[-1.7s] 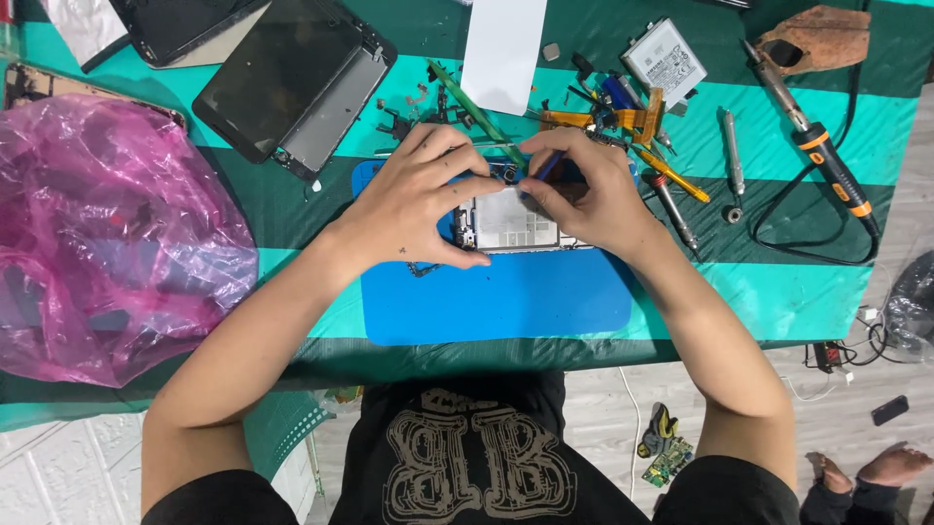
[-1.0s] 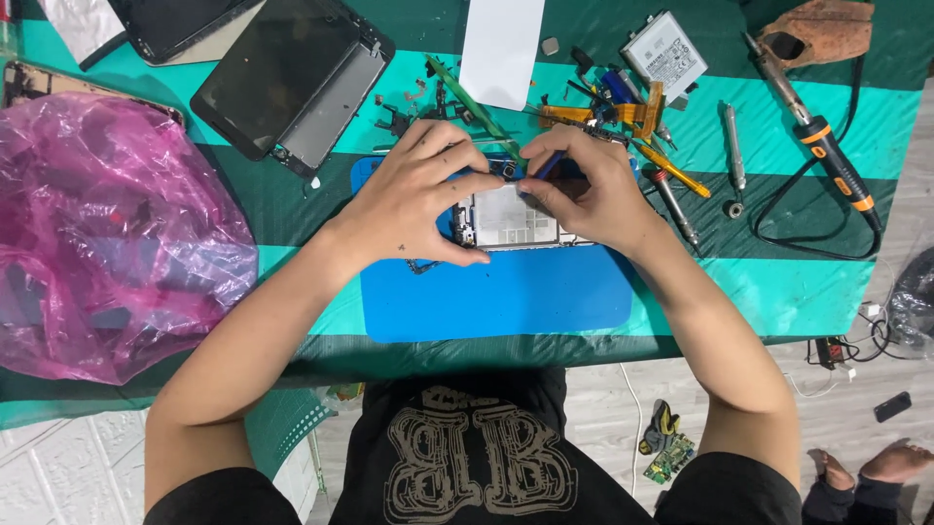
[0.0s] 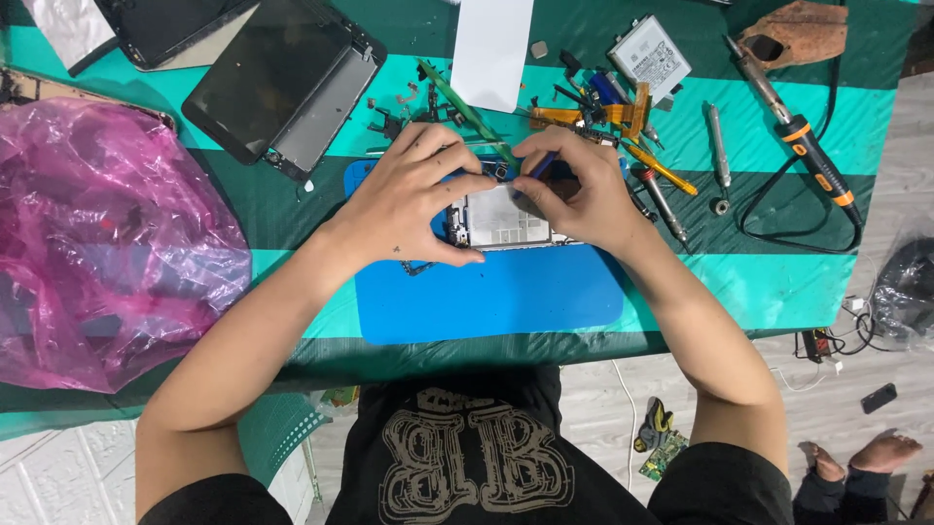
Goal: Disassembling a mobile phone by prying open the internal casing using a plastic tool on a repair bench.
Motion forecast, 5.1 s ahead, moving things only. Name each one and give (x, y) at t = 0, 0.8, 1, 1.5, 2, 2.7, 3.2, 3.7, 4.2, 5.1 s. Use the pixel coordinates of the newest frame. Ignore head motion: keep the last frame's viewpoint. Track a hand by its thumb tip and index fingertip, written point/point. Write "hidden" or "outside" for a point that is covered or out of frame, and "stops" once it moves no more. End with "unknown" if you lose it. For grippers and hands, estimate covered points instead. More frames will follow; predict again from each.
right hand: (517, 176)/(515, 149) (518, 178)/(516, 149) (521, 170)/(521, 135) (514, 181)/(510, 130) (507, 182)/(503, 130) (503, 187)/(494, 124) (511, 180)/(505, 119) (515, 178)/(509, 123) (509, 183)/(503, 134) (516, 174)/(511, 125)

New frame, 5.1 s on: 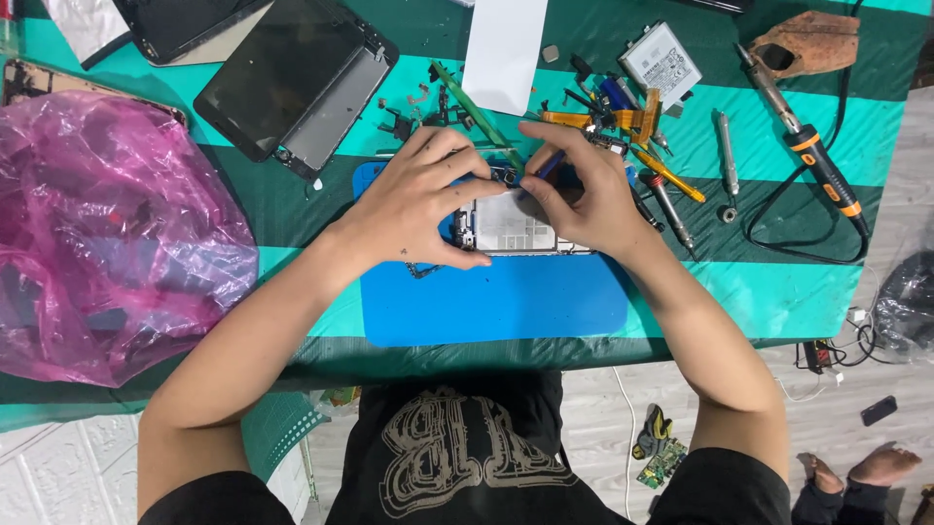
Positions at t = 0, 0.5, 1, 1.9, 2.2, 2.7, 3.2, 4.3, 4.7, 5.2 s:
blue plastic pry tool: (547, 168) (547, 168) (542, 177) (549, 170) (548, 176) (555, 168) (553, 172) (553, 171) (547, 181) (551, 189)
left hand: (491, 258)/(492, 196) (492, 258)/(492, 196) (491, 258)/(492, 195) (492, 256)/(493, 195) (493, 258)/(493, 195) (492, 258)/(494, 195) (491, 258)/(493, 196) (493, 259)/(493, 196) (492, 258)/(493, 196) (503, 222)/(493, 205)
right hand: (524, 177)/(521, 128) (523, 179)/(519, 133) (519, 184)/(512, 138) (524, 183)/(520, 136) (523, 187)/(517, 160) (527, 184)/(523, 146) (526, 189)/(520, 156) (526, 187)/(524, 154) (520, 194)/(518, 168) (510, 204)/(521, 194)

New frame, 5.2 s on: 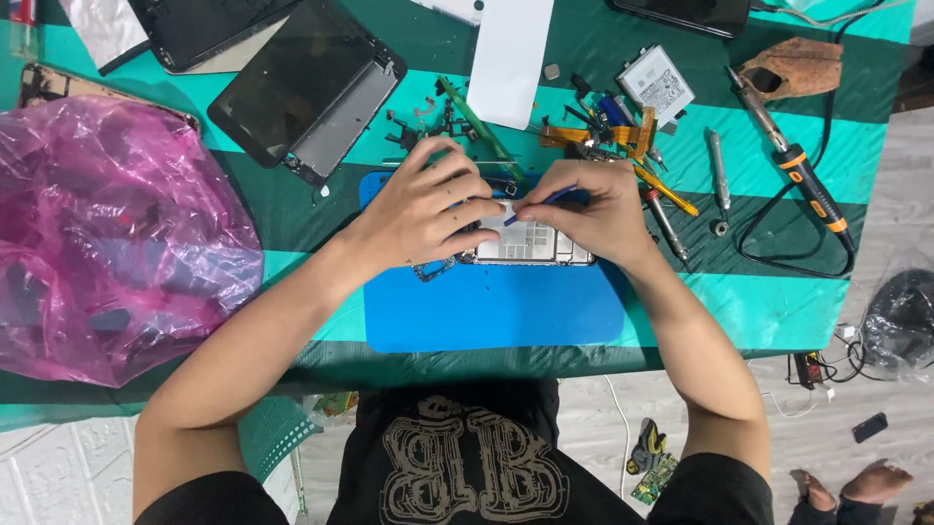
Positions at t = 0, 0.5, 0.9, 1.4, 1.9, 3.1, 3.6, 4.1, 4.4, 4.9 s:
blue plastic pry tool: (552, 198) (551, 213) (561, 207) (567, 203) (563, 216) (560, 220) (564, 217) (555, 218) stops
left hand: (505, 230)/(495, 214) (498, 211)/(483, 215) (485, 195)/(477, 201) (474, 175)/(465, 189) (468, 166)/(467, 179) (489, 202)/(480, 212) (489, 201)/(479, 213) (489, 200)/(478, 212) (487, 187)/(481, 196) (489, 194)/(489, 194)
right hand: (512, 212)/(523, 203) (505, 218)/(515, 212) (522, 202)/(528, 190) (530, 210)/(531, 208) (541, 218)/(533, 214) (532, 220)/(530, 217) (530, 220)/(528, 216) (528, 219)/(523, 215) (532, 221)/(527, 216) (530, 210)/(525, 207)

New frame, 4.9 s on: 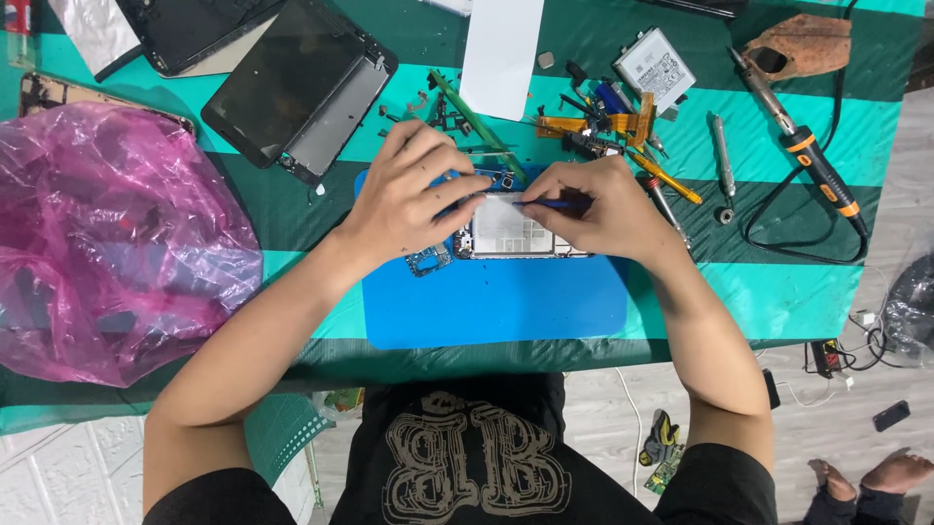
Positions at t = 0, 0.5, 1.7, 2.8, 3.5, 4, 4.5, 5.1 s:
blue plastic pry tool: (555, 204) (536, 214) (576, 213) (572, 212) (632, 230) (635, 226) (630, 225) (619, 224)
left hand: (484, 187)/(484, 187) (495, 203)/(485, 207) (492, 254)/(489, 197) (490, 253)/(485, 195) (489, 250)/(503, 192) (489, 249)/(514, 198) (487, 248)/(527, 200) (486, 221)/(500, 189)
right hand: (526, 203)/(521, 200) (506, 209)/(501, 203) (556, 215)/(545, 207) (540, 208)/(535, 211) (589, 211)/(608, 229) (596, 201)/(619, 225) (591, 201)/(614, 223) (582, 205)/(602, 222)

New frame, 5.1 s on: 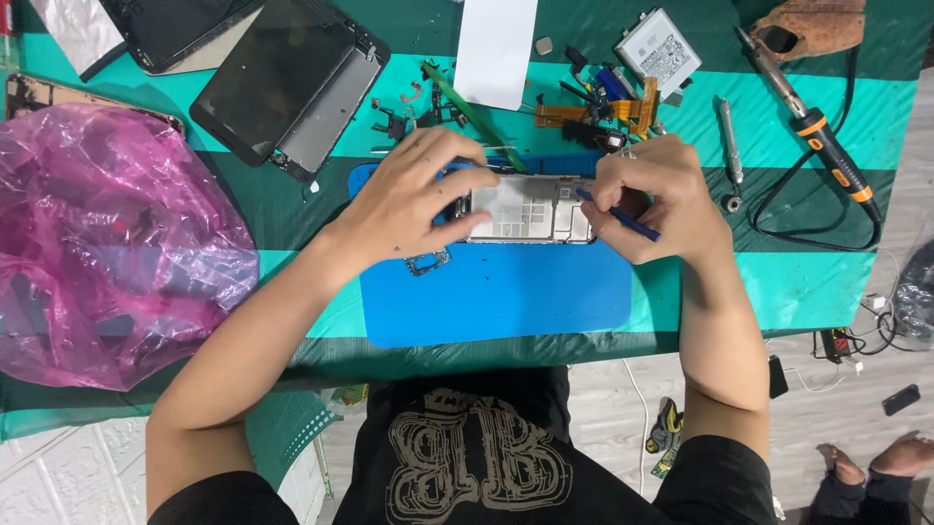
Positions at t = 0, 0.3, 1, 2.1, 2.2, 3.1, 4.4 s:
blue plastic pry tool: (622, 217) (616, 218) (593, 208) (588, 216) stops
left hand: (485, 215)/(499, 183) (471, 165)/(468, 167) (486, 199)/(483, 193) (492, 211)/(488, 192) (488, 214)/(485, 192) (489, 213)/(486, 194) (471, 161)/(469, 150)
right hand: (584, 198)/(604, 215) (578, 202)/(600, 217) (563, 205)/(571, 208) (558, 215)/(563, 215) stops

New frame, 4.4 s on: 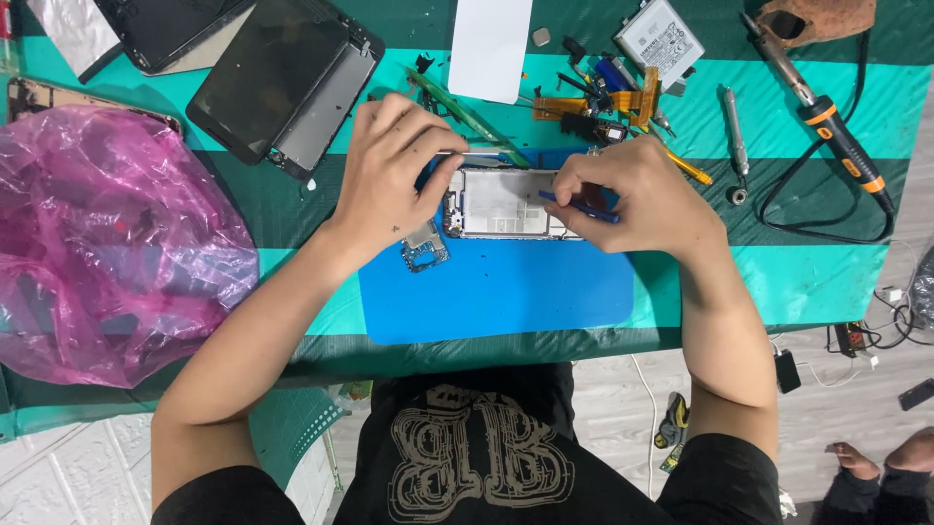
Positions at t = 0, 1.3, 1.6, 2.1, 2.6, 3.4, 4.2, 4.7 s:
blue plastic pry tool: (582, 207) (587, 192) (585, 194) (580, 193) (581, 193) (582, 192) (576, 181) (579, 180)
metal tweezers: (450, 153) (462, 221) (464, 222) (467, 221) (471, 221) (468, 220) (443, 194) (459, 193)
left hand: (466, 156)/(464, 145) (473, 217)/(470, 200) (477, 211)/(471, 197) (481, 204)/(477, 198) (489, 204)/(481, 199) (488, 198)/(482, 197) (467, 178)/(469, 169) (471, 189)/(469, 191)
right hand: (555, 206)/(564, 212) (557, 190)/(561, 186) (555, 193)/(558, 189) (549, 194)/(550, 185) (555, 195)/(555, 188) (552, 192)/(552, 185) (547, 175)/(541, 165) (549, 174)/(543, 167)

